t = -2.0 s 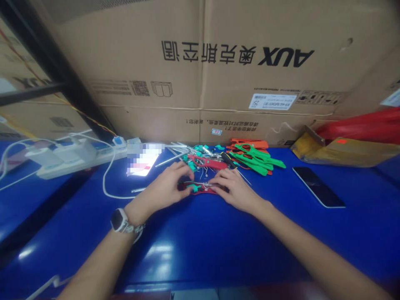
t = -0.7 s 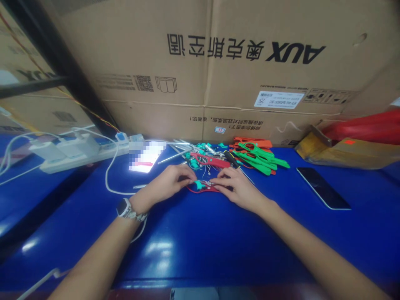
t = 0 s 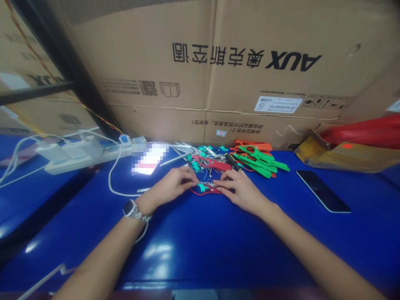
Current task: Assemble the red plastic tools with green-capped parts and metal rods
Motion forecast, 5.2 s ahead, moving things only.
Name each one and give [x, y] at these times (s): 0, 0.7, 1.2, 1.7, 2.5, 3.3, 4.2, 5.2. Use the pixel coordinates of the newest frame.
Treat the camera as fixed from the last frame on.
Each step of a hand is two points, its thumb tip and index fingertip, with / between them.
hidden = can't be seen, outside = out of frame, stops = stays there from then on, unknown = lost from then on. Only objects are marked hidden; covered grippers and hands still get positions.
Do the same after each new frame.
left hand: [198, 183]/[202, 187] [203, 194]/[204, 193] [203, 194]/[209, 188] [204, 187]/[208, 182] [210, 192]/[212, 191] [209, 192]/[212, 191] [210, 192]/[211, 191] [211, 193]/[215, 186]
right hand: [218, 189]/[212, 184] [218, 188]/[212, 185] [218, 187]/[212, 185] [219, 189]/[211, 184] [217, 189]/[216, 189] [217, 196]/[212, 194] [219, 189]/[216, 188] [219, 190]/[215, 190]

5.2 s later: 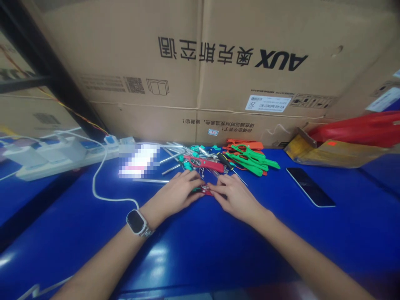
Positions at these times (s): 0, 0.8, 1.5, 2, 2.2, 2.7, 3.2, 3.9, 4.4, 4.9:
red tool body with metal rod and green trigger: [207, 191] [205, 191] [204, 190] [203, 191] [204, 192] [204, 192] [204, 192] [203, 192] [197, 189] [197, 192]
left hand: [203, 194]/[207, 187] [202, 187]/[205, 187] [203, 186]/[206, 187] [203, 188]/[207, 189] [202, 188]/[206, 188] [203, 188]/[206, 189] [204, 189]/[206, 191] [197, 188]/[202, 177] [183, 187]/[190, 187] [190, 198]/[190, 191]
right hand: [211, 191]/[207, 191] [210, 190]/[211, 193] [210, 191]/[207, 189] [210, 191]/[207, 188] [210, 191]/[207, 188] [210, 191]/[207, 188] [209, 192]/[207, 188] [211, 191]/[208, 187] [198, 188]/[197, 186] [202, 189]/[200, 192]

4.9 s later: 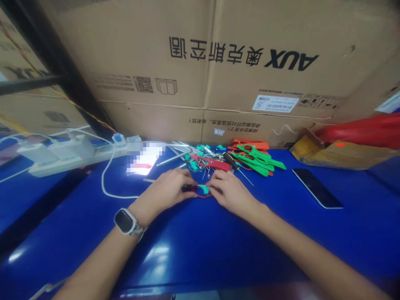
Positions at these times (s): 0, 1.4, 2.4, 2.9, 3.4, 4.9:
red tool body with metal rod and green trigger: [202, 191] [209, 192] [214, 186] [213, 186] [212, 187] [206, 187]
red plastic cover shell: [214, 164] [214, 164] [209, 162] [209, 159] [207, 158] [208, 182]
left hand: [197, 196]/[197, 189] [209, 198]/[208, 190] [208, 192]/[206, 185] [205, 183]/[202, 174] [188, 167]/[190, 168] [180, 186]/[184, 180]
right hand: [208, 188]/[207, 191] [217, 195]/[208, 194] [206, 166]/[206, 160] [208, 165]/[208, 160] [205, 165]/[206, 158] [209, 189]/[203, 180]

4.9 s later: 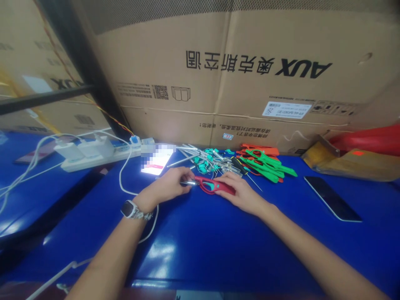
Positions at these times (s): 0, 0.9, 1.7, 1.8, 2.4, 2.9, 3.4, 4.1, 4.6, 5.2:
red tool body with metal rod and green trigger: [214, 189] [210, 184] [201, 182] [202, 182] [205, 184] [208, 183] [207, 183] [209, 183] [211, 184] [217, 183]
red plastic cover shell: [216, 184] [210, 179] [224, 174] [225, 173] [227, 173] [228, 174] [227, 174] [227, 174] [218, 174] [221, 165]
left hand: [189, 187]/[193, 181] [188, 185]/[194, 182] [185, 183]/[192, 182] [185, 185]/[192, 180] [192, 182]/[194, 184] [192, 182]/[196, 181] [193, 180]/[196, 181] [194, 181]/[198, 181] [201, 183]/[203, 180] [197, 186]/[201, 177]
right hand: [217, 191]/[211, 182] [207, 186]/[204, 180] [200, 183]/[198, 183] [200, 183]/[198, 183] [200, 185]/[199, 186] [201, 184]/[200, 182] [201, 182]/[197, 183] [204, 181]/[197, 181] [215, 173]/[209, 172] [227, 170]/[222, 167]

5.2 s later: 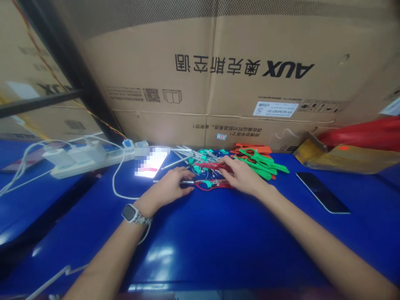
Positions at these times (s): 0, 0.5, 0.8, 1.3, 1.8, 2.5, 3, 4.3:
red plastic cover shell: [215, 166] [212, 178] [211, 183] [211, 185] [210, 185] [211, 183] [212, 183] [214, 192]
left hand: [192, 188]/[196, 179] [193, 184]/[194, 186] [194, 186]/[195, 184] [199, 184]/[201, 181] [198, 182]/[198, 185] [202, 184]/[203, 184] [204, 185]/[205, 184] [210, 154]/[214, 166]
right hand: [221, 170]/[216, 167] [211, 186]/[206, 173] [208, 193]/[204, 178] [207, 196]/[202, 178] [207, 190]/[201, 178] [205, 189]/[209, 185] [209, 187]/[210, 185] [207, 185]/[212, 197]

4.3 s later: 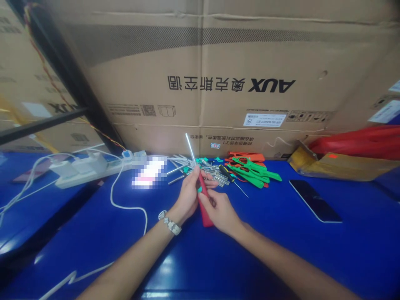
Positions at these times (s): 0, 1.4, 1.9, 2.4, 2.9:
red tool body with metal rod and green trigger: [203, 198] [167, 199] [188, 190] [189, 191] [191, 191]
red plastic cover shell: [205, 202] [162, 209] hidden hidden hidden
left hand: [200, 165]/[205, 176] [189, 167]/[188, 178] [196, 188]/[190, 196] [197, 190]/[191, 197] [198, 190]/[193, 196]
right hand: [198, 194]/[204, 206] [196, 153]/[197, 160] [234, 161]/[229, 166] [227, 165]/[225, 171] [224, 169]/[228, 172]

